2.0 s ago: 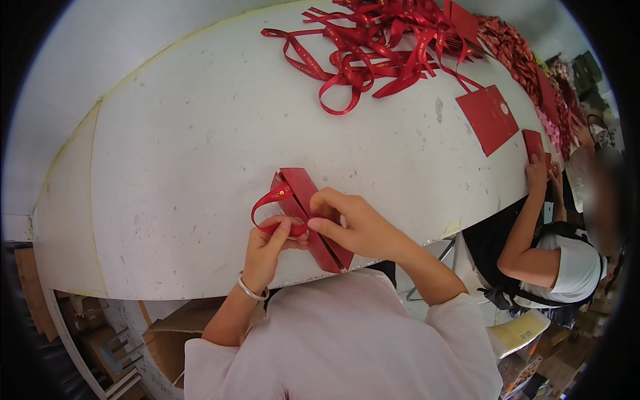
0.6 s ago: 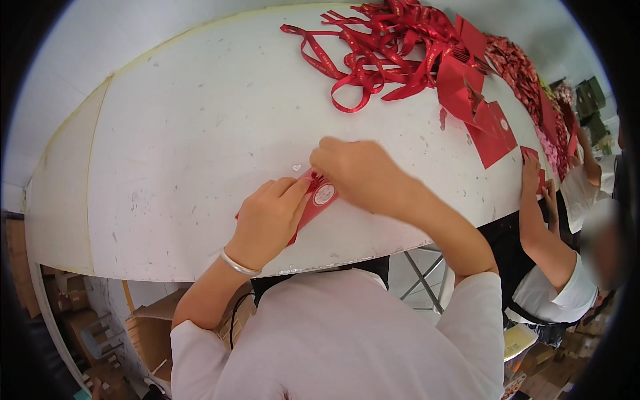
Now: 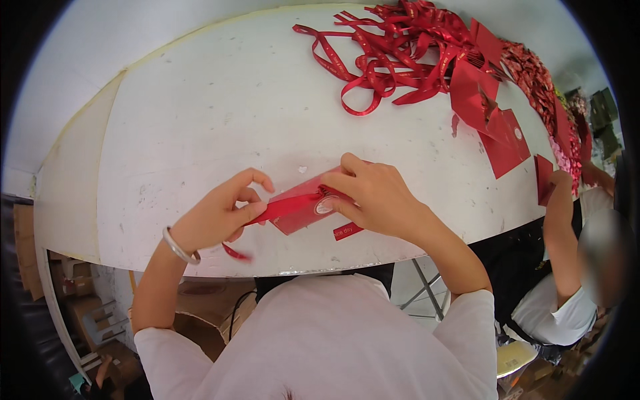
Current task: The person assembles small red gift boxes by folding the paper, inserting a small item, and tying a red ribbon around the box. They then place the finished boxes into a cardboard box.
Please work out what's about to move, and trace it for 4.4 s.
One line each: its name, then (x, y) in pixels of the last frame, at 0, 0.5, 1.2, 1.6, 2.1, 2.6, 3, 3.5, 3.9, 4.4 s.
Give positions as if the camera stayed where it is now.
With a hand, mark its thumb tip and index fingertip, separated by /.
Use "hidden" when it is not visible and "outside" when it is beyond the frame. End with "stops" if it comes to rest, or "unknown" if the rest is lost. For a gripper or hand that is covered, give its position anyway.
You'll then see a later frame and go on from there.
red paper gift box: (308, 203) (303, 203) (309, 210) (310, 206) (302, 202) (309, 210) (319, 221) (324, 217) (324, 198) (317, 208)
red satin ribbon with gold print: (285, 207) (300, 219) (318, 190) (298, 201) (306, 215) (298, 197) (329, 210) (331, 194) (311, 215) (305, 207)
left hand: (265, 210)/(270, 203) (282, 246)/(283, 242) (313, 204)/(318, 194) (268, 221)/(281, 209) (299, 245)/(300, 206) (277, 203)/(274, 212) (320, 216)/(324, 216) (322, 198)/(327, 194) (309, 241)/(310, 227) (300, 212)/(306, 206)
right hand: (330, 197)/(338, 188) (326, 196)/(338, 197) (323, 197)/(334, 195) (330, 204)/(327, 187) (326, 196)/(324, 192) (321, 185)/(330, 191) (331, 191)/(327, 182) (340, 203)/(337, 188) (346, 209)/(338, 193) (329, 213)/(329, 203)

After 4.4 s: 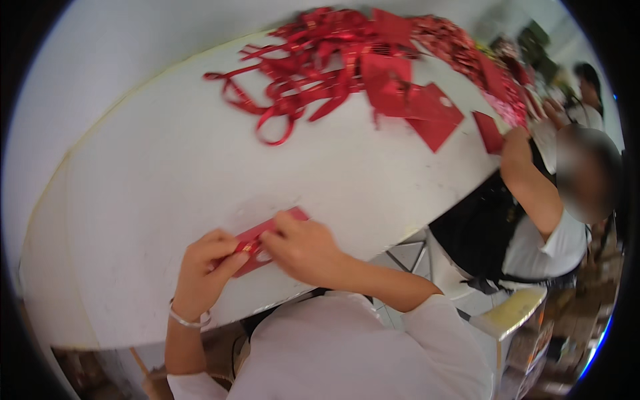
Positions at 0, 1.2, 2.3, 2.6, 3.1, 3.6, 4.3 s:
red paper gift box: (260, 245) (257, 261) (282, 243) (278, 240) (263, 256) (252, 252) (269, 246)
red satin ribbon with gold print: (248, 247) (262, 241) (272, 244) (269, 244) (262, 267) (258, 255) (260, 238)
left hand: (243, 254)/(247, 247) (254, 247)/(259, 246) (263, 251)/(256, 224) (263, 251)/(248, 185) (260, 235)/(259, 210) (258, 246)/(267, 233) (264, 254)/(247, 230)
right hand: (273, 245)/(269, 236) (281, 250)/(273, 242) (286, 214)/(288, 217) (271, 203)/(288, 199) (240, 232)/(247, 229) (280, 252)/(266, 245) (265, 246)/(256, 233)

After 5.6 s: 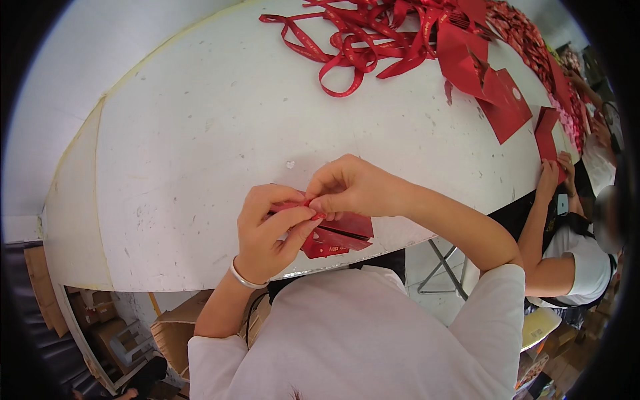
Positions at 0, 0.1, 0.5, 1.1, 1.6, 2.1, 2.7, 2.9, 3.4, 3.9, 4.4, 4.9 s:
red paper gift box: (332, 229) (329, 224) (284, 211) (312, 212) (305, 209) (313, 213) (308, 215) (305, 215) (305, 215) (299, 212) (298, 212) (294, 127)
red satin ribbon with gold print: (312, 210) (310, 212) (284, 217) (310, 212) (307, 210) (309, 211) (308, 215) (300, 215) (305, 213) (305, 218) (306, 213) (312, 96)
left hand: (316, 224)/(309, 215) (313, 222)/(310, 223) (332, 234)/(340, 232) (292, 204)/(288, 196) (286, 211)/(275, 216) (290, 211)/(273, 219) (281, 204)/(268, 214) (282, 208)/(265, 199) (295, 230)/(292, 200) (277, 229)/(276, 220) (266, 226)/(263, 204) (209, 255)/(180, 250)
right hand: (314, 208)/(310, 209) (317, 205)/(313, 207) (290, 200)/(275, 194) (350, 219)/(345, 203) (353, 201)/(344, 191) (336, 208)/(332, 200) (357, 204)/(350, 196) (350, 210)/(351, 179) (341, 210)/(339, 194) (338, 208)/(334, 206) (349, 211)/(335, 192) (336, 119)/(333, 104)

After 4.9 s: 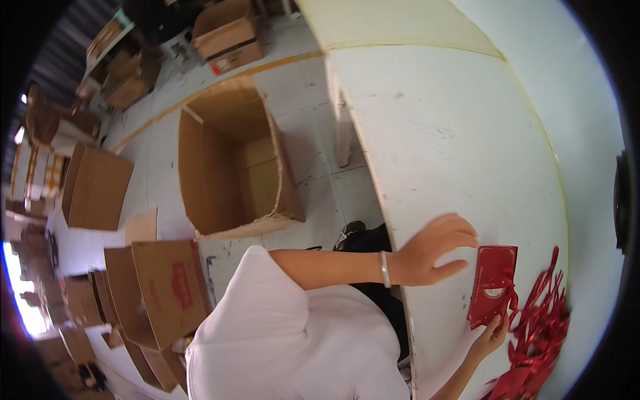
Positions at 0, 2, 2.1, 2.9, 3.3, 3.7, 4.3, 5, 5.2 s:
red paper gift box: (493, 285) (296, 193) (295, 191) hidden hidden hidden hidden (290, 157) (290, 157)
red satin ribbon with gold print: (511, 298) (303, 199) (302, 197) hidden hidden hidden hidden (289, 155) (289, 155)
red paper gift box: (514, 374) (514, 374) (514, 374) (514, 374) (514, 374) (514, 374) (486, 358) (489, 315) (489, 317)
left hand: (461, 265)/(475, 245) (288, 182)/(292, 184) (288, 181)/(293, 182) (304, 178)/(304, 179) (305, 92)/(301, 88) (443, 184)/(449, 176) (443, 338)/(451, 342) (457, 344)/(463, 341) (455, 346)/(461, 343)
right hand: (498, 316)/(503, 309) (381, 252)/(402, 212) (383, 255)/(404, 211) (363, 241)/(381, 205) (368, 214)/(392, 187) (485, 353)/(504, 353) (436, 372)/(452, 364) (452, 352)/(461, 344) (450, 354)/(459, 346)

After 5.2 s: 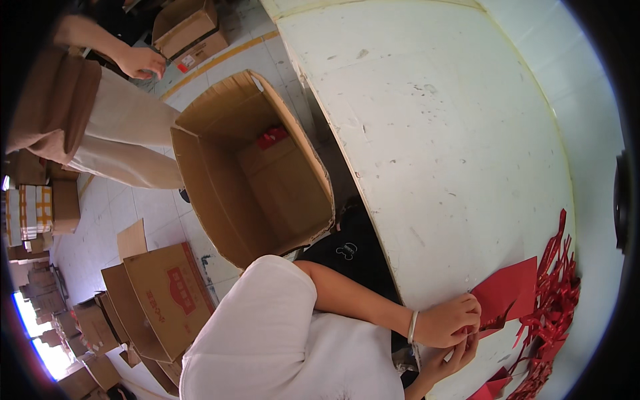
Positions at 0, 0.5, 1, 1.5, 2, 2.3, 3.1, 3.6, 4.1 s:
red paper gift box: (499, 298) (502, 296) (523, 285) (523, 285) (523, 285) (523, 285) (502, 290) (485, 302) (492, 301)
left hand: (463, 334)/(469, 331) (464, 337)/(473, 332) (276, 153)/(270, 147) (274, 183)/(270, 179) (217, 108)/(210, 107) (334, 95)/(341, 82) (499, 265)/(512, 257) (484, 280)/(504, 272) (481, 282)/(491, 256)
right hand: (458, 341)/(468, 331) (465, 336)/(477, 325) (378, 199)/(385, 164) (340, 134)/(338, 99) (307, 135)/(312, 109) (497, 283)/(515, 281) (498, 314)/(506, 300) (436, 336)/(463, 328) (486, 315)/(495, 321)

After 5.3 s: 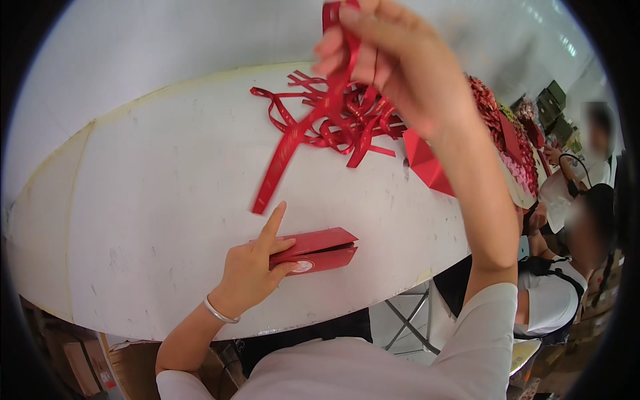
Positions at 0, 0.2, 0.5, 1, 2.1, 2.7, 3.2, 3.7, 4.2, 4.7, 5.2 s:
red paper gift box: (308, 251) (299, 260) (295, 267) (294, 264) (335, 275) (373, 185) (314, 225) (310, 287) stops
red satin ribbon with gold print: (310, 115) (334, 200) (382, 198) (399, 200) (571, 148) (526, 218) (495, 251) (364, 270) (372, 261) (357, 259) (352, 260)
left hand: (300, 269)/(279, 204) (295, 272)/(275, 215) (283, 279)/(281, 266) (274, 270)/(269, 255) (318, 268)/(319, 247) (368, 175)/(366, 166) (300, 218)/(303, 201) (293, 307)/(295, 259) (296, 304)/(308, 271) (295, 304)/(292, 281) (294, 307)/(294, 283)
right hand: (354, 10)/(339, 21) (388, 139)/(373, 141) (413, 217)/(418, 195) (378, 243)/(383, 239) unknown

